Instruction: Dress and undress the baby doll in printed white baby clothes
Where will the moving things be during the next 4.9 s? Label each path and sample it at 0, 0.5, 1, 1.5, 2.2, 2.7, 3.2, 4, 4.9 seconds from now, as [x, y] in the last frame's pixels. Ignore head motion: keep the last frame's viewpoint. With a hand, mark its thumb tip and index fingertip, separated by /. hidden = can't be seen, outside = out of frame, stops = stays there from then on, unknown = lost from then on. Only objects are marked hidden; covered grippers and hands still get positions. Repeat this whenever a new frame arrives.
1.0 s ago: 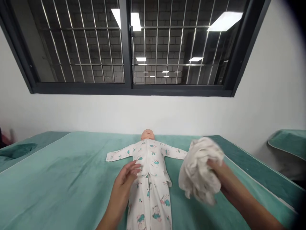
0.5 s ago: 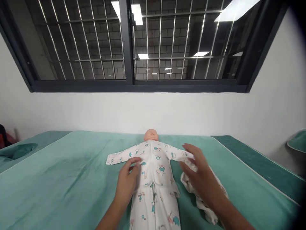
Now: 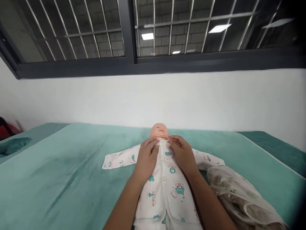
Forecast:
left hand: [157, 145]/[161, 141] [158, 146]/[165, 140] [158, 146]/[164, 140] [158, 146]/[163, 140] [157, 147]/[164, 141] [157, 147]/[163, 142] [157, 149]/[165, 141] [158, 148]/[162, 143] [160, 151]/[164, 152]

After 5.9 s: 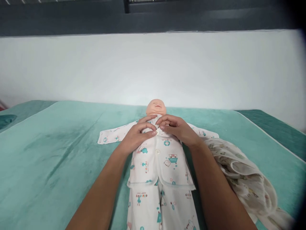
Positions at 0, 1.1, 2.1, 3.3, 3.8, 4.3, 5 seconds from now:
printed white baby shirt: [159, 152] [159, 156] [160, 154] [173, 152] [193, 149] [184, 137] [186, 143]
left hand: [157, 131]/[157, 133] [154, 141]/[154, 140] [157, 153]/[156, 151] [146, 135]/[142, 138] [140, 121]/[138, 124] [121, 133]/[126, 126] [138, 125]/[142, 119]
right hand: [161, 126]/[158, 125] [163, 148]/[155, 139] [159, 143]/[159, 135] [166, 123]/[169, 128] [197, 135]/[198, 137] [183, 137]/[184, 132] [189, 135]/[188, 138]

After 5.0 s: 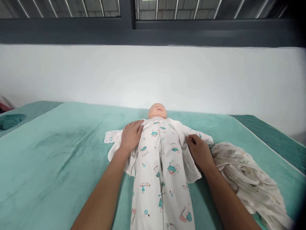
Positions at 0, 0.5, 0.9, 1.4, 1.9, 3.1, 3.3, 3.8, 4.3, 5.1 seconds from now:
baby doll: [157, 113] [157, 113] [157, 113] [157, 113] [156, 114] [171, 113] [171, 113] [165, 116] stops
printed white baby shirt: [184, 144] [186, 146] [186, 157] [186, 153] [130, 159] [136, 154] [136, 154] [131, 153] [134, 153] [193, 154]
left hand: [141, 126]/[145, 122] [133, 127]/[137, 121] [138, 126]/[142, 123] [132, 126]/[135, 123] [132, 127]/[135, 125] [128, 128]/[131, 126] [126, 128]/[127, 124] [114, 129]/[111, 126] [128, 127]/[131, 122] [180, 136]/[185, 130]
right hand: [187, 136]/[185, 139] [189, 133]/[185, 125] [179, 124]/[174, 123] [183, 122]/[181, 118] [138, 129]/[139, 129] [153, 120]/[150, 120] [150, 120]/[148, 119] [146, 123]/[143, 120] [184, 134]/[180, 126] [190, 129]/[189, 127]

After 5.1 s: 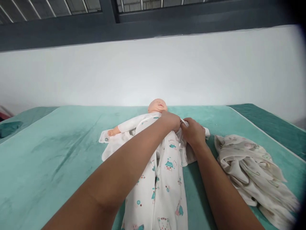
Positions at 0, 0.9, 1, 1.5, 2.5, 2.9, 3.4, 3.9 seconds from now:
baby doll: [156, 113] [140, 110] [138, 110] [140, 117] [143, 135] stops
printed white baby shirt: [186, 148] [178, 144] [177, 144] [181, 146] [188, 145] stops
printed white baby pants: [160, 176] [160, 176] [160, 176] [160, 176] [150, 172] [150, 186] [153, 194] [151, 202]
left hand: [173, 131]/[179, 125] [162, 118]/[166, 116] [161, 117]/[164, 115] [168, 123]/[168, 117] [139, 124]/[136, 124] [130, 130]/[128, 141] [131, 166]/[127, 156] [127, 164]/[125, 161]
right hand: [183, 123]/[182, 121] [190, 125]/[184, 121] [190, 126]/[184, 121] [197, 126]/[197, 114] [154, 127]/[158, 124] [159, 129]/[170, 139] [161, 163]/[165, 155] [167, 164]/[167, 162]

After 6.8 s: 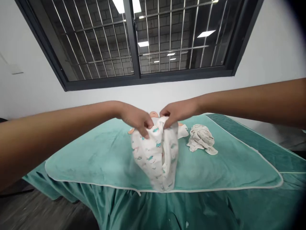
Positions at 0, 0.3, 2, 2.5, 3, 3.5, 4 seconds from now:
baby doll: [154, 115] [154, 115] [158, 129] [132, 126] [125, 126] stops
printed white baby shirt: [182, 131] [182, 131] [182, 131] [182, 131] [182, 131] [165, 132] [162, 132]
printed white baby pants: [156, 151] [156, 141] [141, 155] [141, 155] [141, 155] [143, 150] [153, 132]
left hand: [149, 140]/[149, 136] [144, 122]/[144, 119] [153, 125]/[155, 129] [127, 123]/[130, 127] [120, 127]/[119, 126] [138, 139]/[146, 129] [147, 123]/[147, 121]
right hand: [163, 132]/[166, 125] [167, 121]/[167, 120] [155, 116]/[159, 120] [135, 114]/[139, 119] [138, 117]/[140, 120] [154, 130]/[155, 131] [163, 131]/[163, 130]

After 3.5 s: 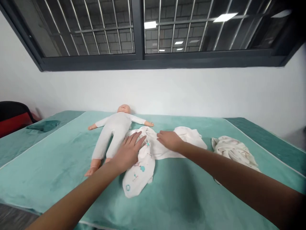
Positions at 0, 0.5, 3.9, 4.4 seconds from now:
printed white baby pants: [140, 167] [156, 143] hidden hidden
left hand: [134, 153]/[147, 138] [150, 131]/[150, 127] unknown
right hand: [158, 139]/[159, 139] [174, 145]/[173, 142] unknown

